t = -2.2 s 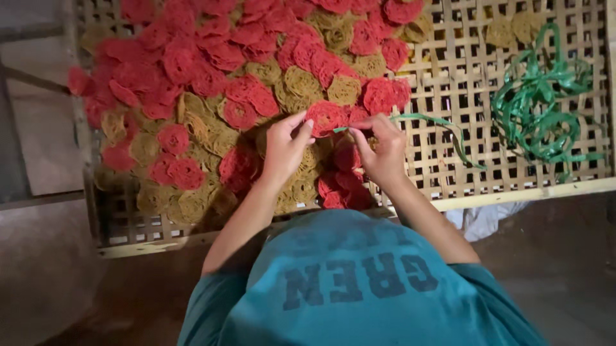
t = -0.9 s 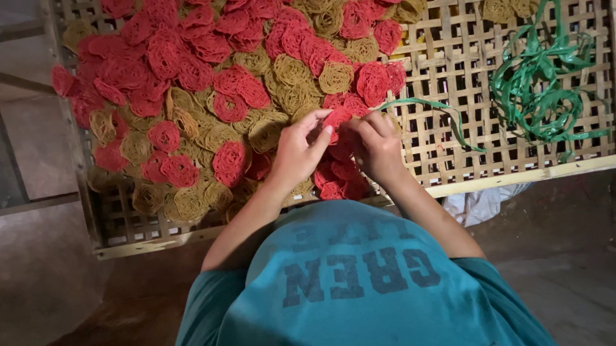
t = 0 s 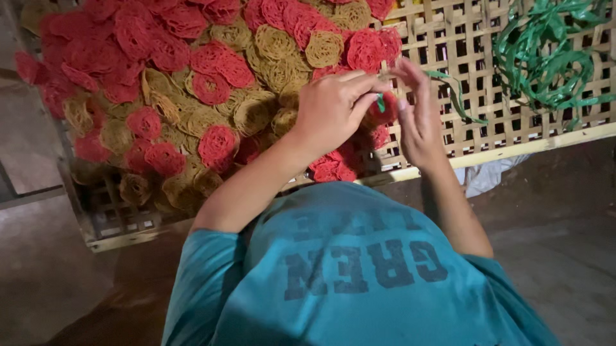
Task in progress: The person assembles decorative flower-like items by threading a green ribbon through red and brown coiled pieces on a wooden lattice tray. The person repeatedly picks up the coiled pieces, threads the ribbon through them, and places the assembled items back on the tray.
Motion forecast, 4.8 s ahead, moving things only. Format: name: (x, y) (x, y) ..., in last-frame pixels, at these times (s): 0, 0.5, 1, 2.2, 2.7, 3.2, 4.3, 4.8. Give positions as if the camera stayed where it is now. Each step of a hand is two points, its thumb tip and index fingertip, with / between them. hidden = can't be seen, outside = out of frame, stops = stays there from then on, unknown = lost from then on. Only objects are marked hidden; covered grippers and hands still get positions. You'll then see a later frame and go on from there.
green ribbon strand with threaded coils: (433, 74) (416, 72) (416, 65) (417, 68) (418, 66) (419, 67) (400, 66) (457, 81)
red coiled piece: (383, 108) (391, 103) (398, 98) (399, 97) (400, 97) (401, 97) hidden hidden
red coiled piece: hidden (353, 121) (337, 96) (354, 91) (358, 95) (361, 111) (370, 104) (415, 107)
left hand: (375, 94)/(382, 87) (340, 121)/(346, 113) (325, 93)/(333, 91) (343, 99)/(347, 83) (349, 105)/(356, 87) (356, 109)/(360, 102) (342, 90)/(358, 92) (388, 84)/(409, 90)
right hand: (403, 102)/(405, 77) (390, 101)/(388, 88) (359, 112)/(362, 108) (363, 107)/(367, 113) (362, 107)/(369, 112) (370, 110)/(372, 112) (437, 73)/(449, 57) (536, 68)/(531, 73)

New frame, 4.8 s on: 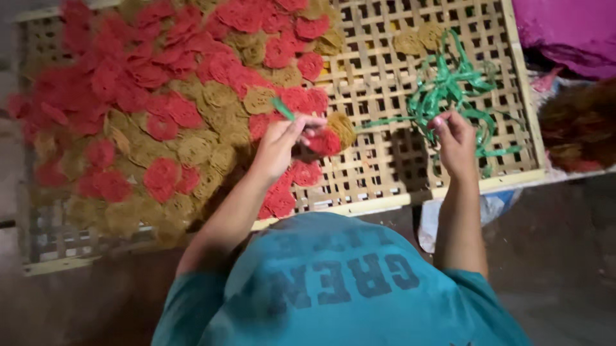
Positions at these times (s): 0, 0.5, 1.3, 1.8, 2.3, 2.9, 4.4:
green ribbon strand with threaded coils: (366, 125) (367, 125) (345, 108) (364, 95) (375, 96) (375, 92) (373, 86)
brown coiled piece: hidden hidden hidden hidden hidden (235, 102) (310, 116)
left hand: (299, 121)/(321, 128) (306, 145)/(315, 147) (285, 135)/(285, 137) (302, 134)/(302, 133) (266, 130)/(265, 122) (255, 106)/(229, 81) (305, 121)/(307, 115)
right hand: (435, 122)/(432, 126) (324, 143)/(320, 123) (287, 139)/(287, 130) (311, 134)/(310, 131) (314, 125)/(314, 123) (322, 110)/(324, 109) (326, 131)/(313, 109)

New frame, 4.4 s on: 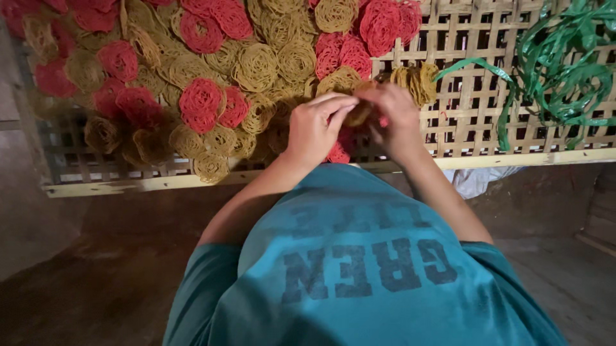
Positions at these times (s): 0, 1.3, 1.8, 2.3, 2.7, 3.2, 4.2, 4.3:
green ribbon strand with threaded coils: (443, 73) (451, 82) (437, 88) (435, 88) (446, 86) (459, 82) (453, 86) (454, 86)
brown coiled piece: hidden (345, 91) (378, 109) (380, 114) hidden hidden hidden hidden
brown coiled piece: hidden hidden hidden hidden hidden (312, 80) (380, 105) (379, 105)
left hand: (349, 106)/(353, 99) (336, 91)/(339, 68) (362, 111)/(370, 99) (270, 146)/(274, 113) (271, 132)/(264, 106) (304, 81)/(309, 61) (367, 109)/(384, 81) (369, 98)/(384, 79)
right hand: (370, 118)/(363, 93) (364, 108)/(365, 98) (397, 116)/(391, 98) (392, 109)/(390, 110) (376, 107)/(377, 103) (363, 102)/(367, 98) (389, 98)/(393, 98) (392, 101)/(397, 100)

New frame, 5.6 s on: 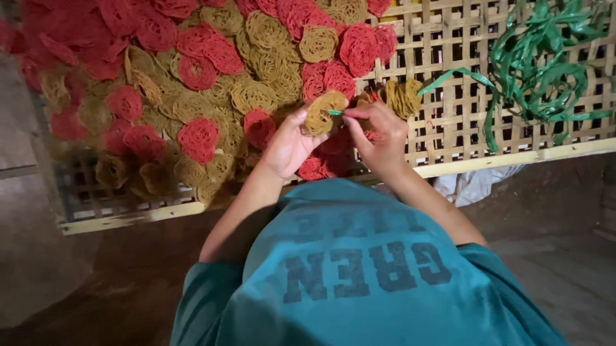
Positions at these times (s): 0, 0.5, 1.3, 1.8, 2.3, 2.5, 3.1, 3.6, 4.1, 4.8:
green ribbon strand with threaded coils: (427, 87) (426, 88) (418, 98) (413, 103) (424, 101) (423, 95) (419, 95) (408, 103) (416, 102) (423, 94)
brown coiled piece: (324, 112) (335, 111) (360, 118) (361, 127) hidden hidden hidden hidden hidden hidden
brown coiled piece: hidden hidden hidden hidden (312, 98) (324, 111) (337, 112) (350, 121) (363, 130) hidden
brown coiled piece: hidden hidden hidden hidden hidden hidden hidden hidden (267, 75) (326, 111)
left hand: (303, 109)/(328, 98) (326, 121)/(335, 105) (351, 121)/(349, 110) (293, 91)/(317, 55) (296, 96)/(293, 83) (309, 109)/(308, 98) (329, 118)/(331, 103) (357, 132)/(360, 129) (265, 88)/(262, 65) (317, 119)/(326, 109)
right hand: (348, 117)/(351, 113) (343, 124)/(344, 117) (378, 123)/(374, 118) (385, 117)/(374, 123) (358, 117)/(355, 109) (343, 118)/(345, 112) (349, 122)/(342, 108) (361, 131)/(358, 123) (373, 115)/(367, 105) (341, 121)/(342, 113)

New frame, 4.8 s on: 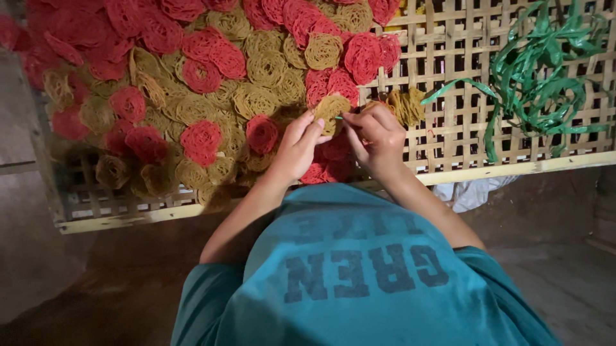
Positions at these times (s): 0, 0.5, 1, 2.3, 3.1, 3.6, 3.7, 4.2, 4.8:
green ribbon strand with threaded coils: (430, 98) (430, 97) (431, 98) (431, 101) (436, 96) (432, 99) (430, 101) (419, 111) (428, 108)
brown coiled piece: (330, 112) (338, 105) (342, 109) hidden hidden hidden hidden hidden hidden
brown coiled piece: hidden hidden hidden hidden (346, 109) (362, 120) (366, 123) (364, 128) hidden
left hand: (321, 120)/(330, 110) (332, 120)/(339, 107) (333, 122)/(343, 108) (322, 128)/(317, 110) (338, 122)/(334, 106) (351, 125)/(355, 116) (353, 126)/(356, 118) (308, 96)/(317, 67) (304, 109)/(318, 101)
right hand: (347, 123)/(348, 114) (347, 125)/(343, 113) (359, 127)/(346, 101) (359, 118)/(364, 117) (354, 126)/(357, 119) (365, 128)/(371, 123) (374, 131)/(374, 117) (385, 127)/(379, 130) (345, 123)/(347, 117)

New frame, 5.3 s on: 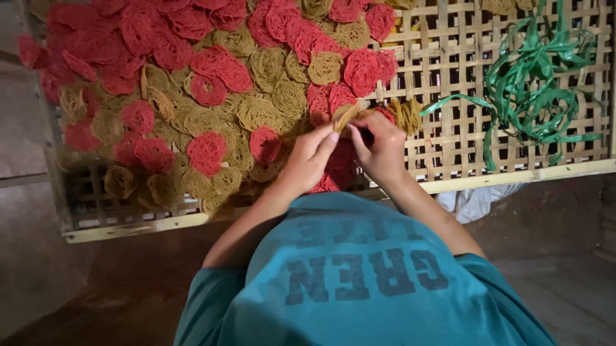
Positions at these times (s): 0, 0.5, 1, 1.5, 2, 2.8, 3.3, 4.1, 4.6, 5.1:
green ribbon strand with threaded coils: (429, 110) (423, 122) (424, 129) (437, 109) (440, 107) (432, 104) (430, 107) (409, 120) (420, 120) (427, 116)
brown coiled piece: (345, 115) (369, 136) (367, 143) (370, 131) (377, 134) hidden hidden hidden hidden hidden
red coiled piece: (265, 144) (265, 144) (265, 144) (265, 144) (267, 145) (323, 137) (341, 137) (350, 145) (369, 138) (369, 142)
left hand: (335, 133)/(343, 120) (358, 136)/(375, 119) (178, 108)/(146, 94) (237, 98)/(223, 78) (272, 163)/(273, 127) (315, 148)/(331, 110) (335, 147)/(340, 129) (325, 119)/(330, 101) (218, 108)/(217, 85) (208, 88)/(203, 81)
right hand: (351, 126)/(356, 124) (383, 138)/(383, 114) (388, 135)/(383, 133) (392, 116)/(386, 116) (398, 120)/(392, 119) (345, 141)/(345, 135) (351, 135)/(353, 120) (370, 127)/(362, 135) (351, 133)/(354, 130) (347, 139)/(350, 137)

